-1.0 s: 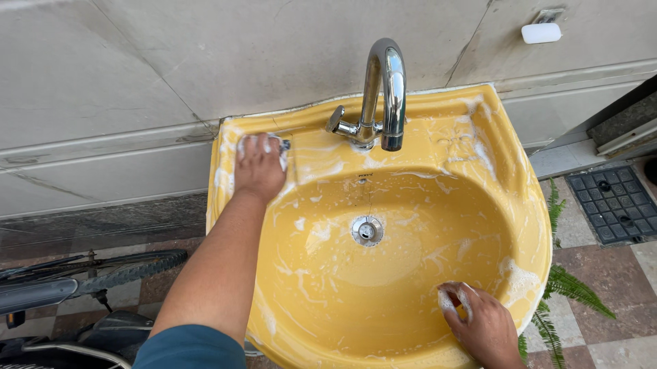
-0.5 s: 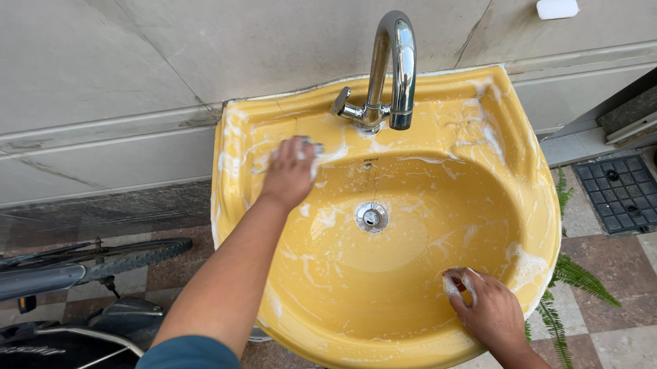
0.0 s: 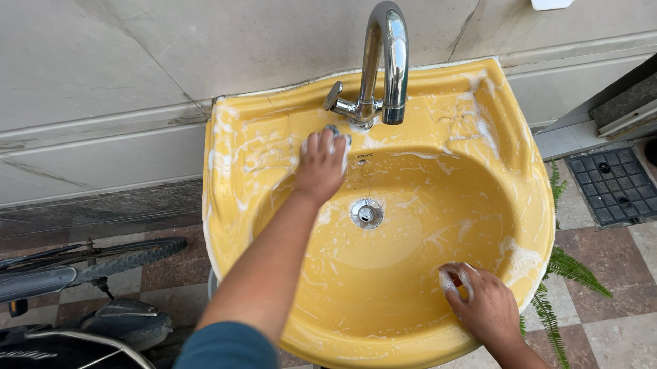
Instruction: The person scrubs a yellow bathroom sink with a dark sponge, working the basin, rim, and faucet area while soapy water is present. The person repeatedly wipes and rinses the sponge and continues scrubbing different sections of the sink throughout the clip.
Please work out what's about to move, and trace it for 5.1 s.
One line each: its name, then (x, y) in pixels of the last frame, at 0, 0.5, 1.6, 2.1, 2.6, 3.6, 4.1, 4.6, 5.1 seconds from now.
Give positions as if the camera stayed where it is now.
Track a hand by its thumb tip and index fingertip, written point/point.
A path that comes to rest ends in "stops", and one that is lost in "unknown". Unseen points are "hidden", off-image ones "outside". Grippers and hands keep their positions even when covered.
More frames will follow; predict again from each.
dark soapy scrubbing sponge: (336, 139) (389, 220) (406, 200) (297, 233) (376, 196) (318, 218) (337, 211) (361, 209) (307, 241)
left hand: (333, 159)/(336, 143) (373, 193)/(377, 194) (281, 259)/(278, 256) stops
right hand: (450, 291)/(449, 271) (418, 241)/(419, 212) (416, 221)/(414, 213) (316, 234)/(308, 226) (387, 208)/(384, 203) (332, 218)/(329, 208) (344, 209)/(347, 197) (364, 205)/(367, 194) (322, 245)/(318, 235)

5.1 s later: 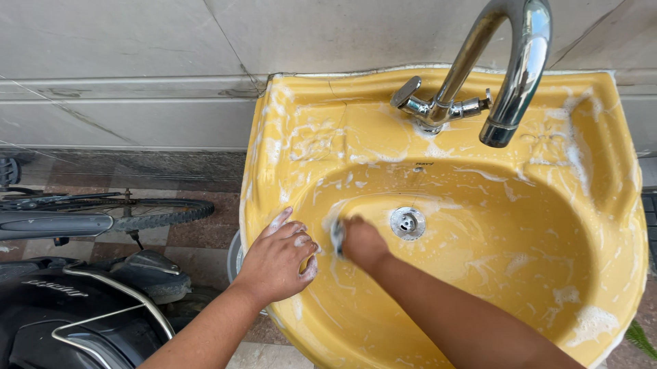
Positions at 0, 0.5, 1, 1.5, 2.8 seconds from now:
dark soapy scrubbing sponge: (338, 235) (398, 205) (441, 211) (432, 247) (426, 214)
right hand: (353, 242)/(350, 231) (407, 213)/(400, 204) (443, 218)/(433, 215) (441, 256)/(430, 254) (436, 225)/(427, 218)

